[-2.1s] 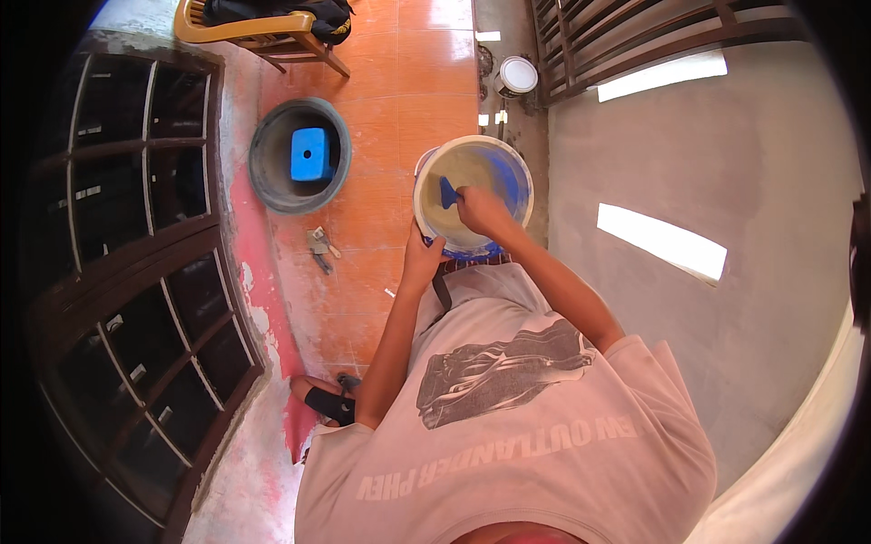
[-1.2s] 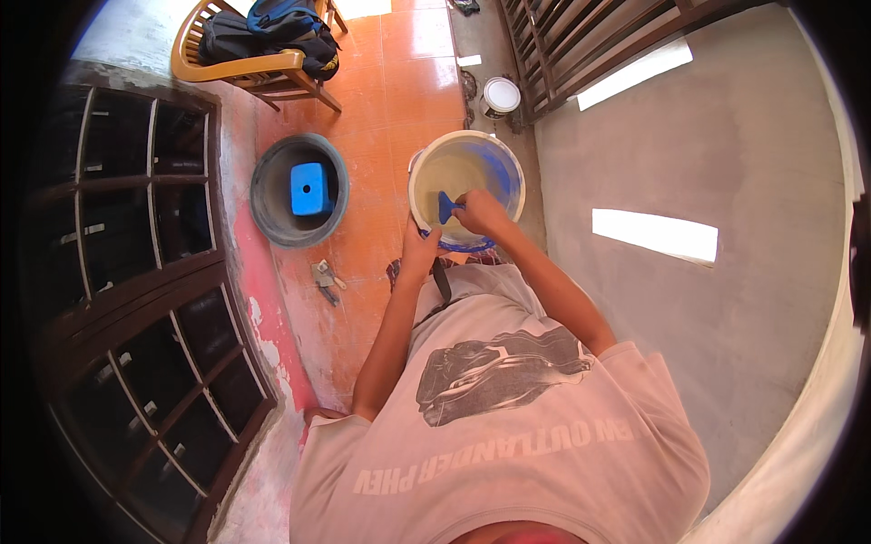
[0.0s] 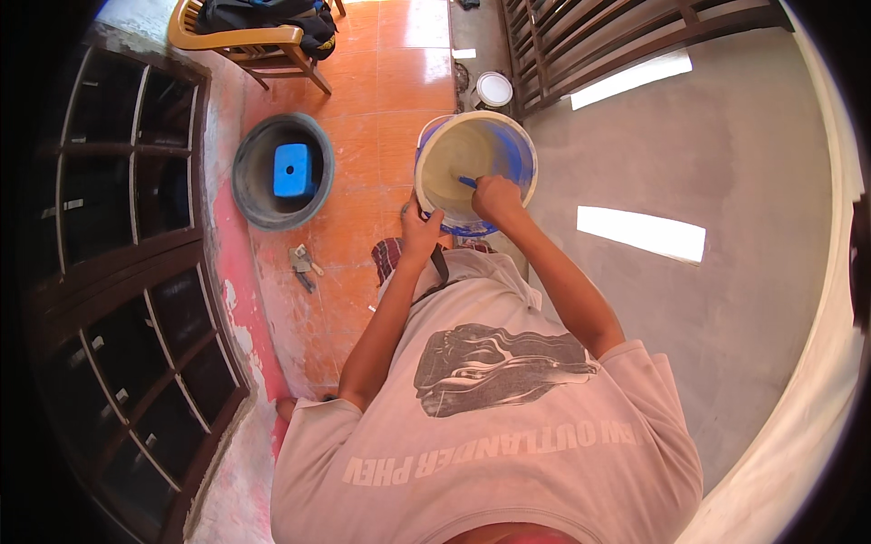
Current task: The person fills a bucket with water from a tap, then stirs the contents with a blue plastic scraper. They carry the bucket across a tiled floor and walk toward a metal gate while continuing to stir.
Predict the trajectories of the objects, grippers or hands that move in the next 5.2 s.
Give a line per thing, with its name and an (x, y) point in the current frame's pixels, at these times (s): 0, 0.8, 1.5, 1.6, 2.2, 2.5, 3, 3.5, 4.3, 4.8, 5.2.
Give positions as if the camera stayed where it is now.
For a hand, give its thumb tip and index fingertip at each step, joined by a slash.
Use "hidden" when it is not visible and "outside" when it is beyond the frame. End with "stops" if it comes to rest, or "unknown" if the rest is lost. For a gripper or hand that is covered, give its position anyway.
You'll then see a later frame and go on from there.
blue and white paint bucket: (475, 173) (481, 163) (477, 164) (478, 164) (476, 152) (478, 154) (472, 154) (463, 156) (467, 167) (477, 168) (481, 173)
blue-handled paintbrush: (467, 181) (454, 152) (451, 135) (451, 135) (485, 130) (486, 131) (483, 142) (471, 169) (436, 147) (466, 140) (481, 154)
left hand: (438, 210)/(428, 184) (441, 204)/(434, 179) (438, 202)/(429, 179) (437, 203)/(429, 180) (442, 195)/(431, 171) (442, 193)/(429, 167) (443, 196)/(430, 170) (435, 198)/(419, 169) (432, 203)/(420, 178) (441, 203)/(430, 176) (447, 206)/(434, 176)
right hand: (482, 190)/(484, 190) (458, 170)/(459, 168) (461, 159)/(458, 147) (461, 157)/(458, 145) (481, 154)/(481, 151) (482, 150)/(483, 153) (484, 156)/(486, 159) (481, 179)/(486, 175) (444, 157)/(449, 168) (467, 153)/(466, 166) (477, 173)/(474, 180)

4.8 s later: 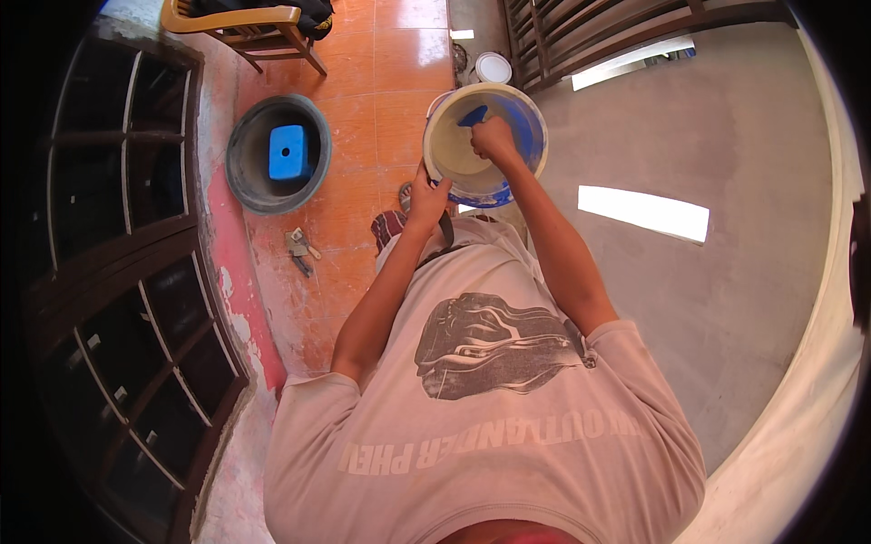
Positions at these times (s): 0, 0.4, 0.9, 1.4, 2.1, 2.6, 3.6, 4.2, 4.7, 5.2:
blue and white paint bucket: (486, 144) (490, 149) (485, 144) (478, 128) (448, 80) (448, 13) outside outside outside outside
blue-handled paintbrush: (474, 117) (487, 131) (485, 133) (448, 111) (444, 68) (432, 24) outside outside outside outside
left hand: (449, 179)/(437, 152) (455, 182)/(441, 152) (451, 177)/(438, 148) (443, 161)/(429, 130) (413, 108)/(403, 88) (417, 30)/(407, 19) outside outside outside outside
right hand: (475, 130)/(473, 143) (483, 150)/(480, 157) (483, 141)/(479, 132) (459, 123)/(457, 125) (452, 80)/(452, 85) (443, 31)/(442, 39) outside outside outside outside

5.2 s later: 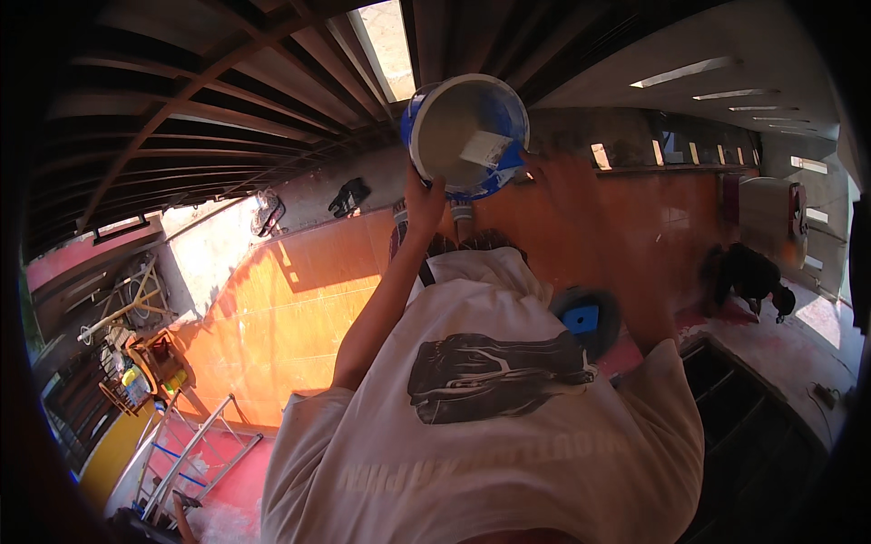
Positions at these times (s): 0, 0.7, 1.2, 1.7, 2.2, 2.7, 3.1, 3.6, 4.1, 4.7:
blue and white paint bucket: (467, 135) (479, 143) (516, 156) (530, 151) (520, 154) (501, 160) (509, 170) (451, 191) (390, 254) (353, 302)
blue-handled paintbrush: (506, 155) (519, 162) (564, 173) (598, 179) (511, 172) (503, 185) (506, 174) (493, 192) (445, 221) (336, 214)
left hand: (438, 178)/(419, 153) (448, 184)/(428, 153) (485, 192)/(467, 162) (499, 186)/(479, 154) (493, 195)/(476, 167) (476, 200)/(459, 177) (479, 211)/(462, 182) (440, 236)/(419, 221) (417, 288)/(410, 275) (387, 321)/(381, 309)
right hand: (530, 170)/(523, 156) (536, 166)/(538, 172) (582, 166)/(583, 165) (614, 190)/(614, 186) (530, 190)/(526, 185) (524, 193)/(521, 188) (521, 187)/(521, 180) (515, 211)/(511, 191) (462, 235)/(463, 229) (352, 227)/(360, 224)

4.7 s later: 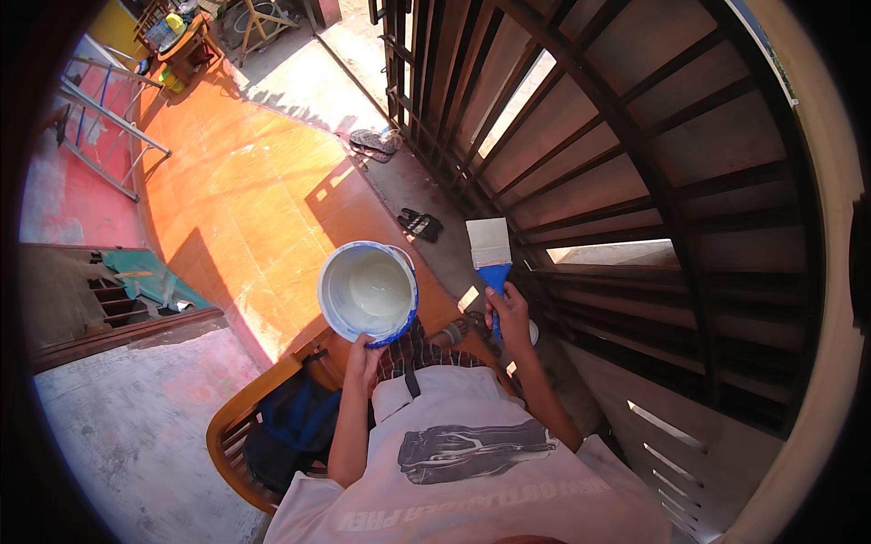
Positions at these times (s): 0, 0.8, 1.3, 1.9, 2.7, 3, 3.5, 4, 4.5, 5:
blue and white paint bucket: (367, 292) (313, 196) (314, 150) (334, 80) (351, 66) (347, 71) (358, 72) (364, 109) (383, 146) (401, 169)
blue-handled paintbrush: (493, 269) (478, 145) (456, 104) (507, 79) (503, 50) (481, 68) (411, 131) (395, 169) (408, 193) (425, 176)
left hand: (372, 338)/(372, 322) (315, 248)/(322, 236) (310, 202)/(319, 194) (314, 125)/(324, 123) (327, 107)/(337, 110) (325, 114)/(335, 115) (327, 97)/(334, 103) (328, 119)/(333, 129) (354, 150)/(360, 156) (376, 173)/(381, 176)
right hand: (489, 290)/(490, 294) (464, 166)/(470, 172) (439, 108)/(445, 118) (488, 77)/(499, 58) (494, 48)/(505, 53) (476, 62)/(484, 71) (395, 138)/(397, 142) (379, 175)/(385, 179) (397, 195)/(395, 197) (416, 183)/(418, 186)

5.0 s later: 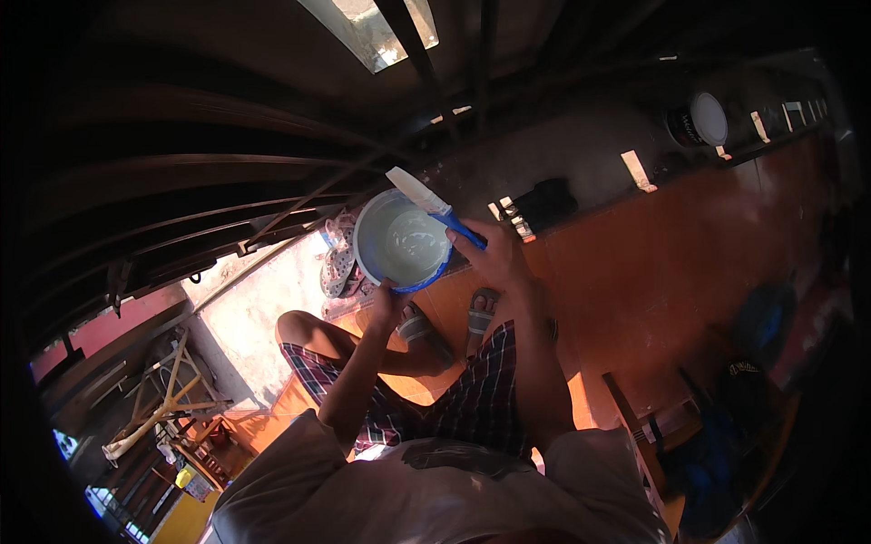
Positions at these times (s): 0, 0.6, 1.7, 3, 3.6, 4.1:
blue and white paint bucket: (403, 241) (424, 223) (410, 231) stops
blue-handled paintbrush: (442, 214) (423, 206) (447, 215) (419, 224) (430, 222) (430, 222)
left hand: (401, 283)/(406, 270) (414, 258)/(412, 247) (200, 139)/(147, 117) (205, 96)/(167, 77) (254, 124)/(225, 97) (357, 360)/(369, 356)
right hand: (454, 236)/(457, 229) (425, 236)/(424, 226) (435, 274)/(423, 248) (423, 237)/(430, 241) (443, 199)/(449, 198) (468, 260)/(465, 253)

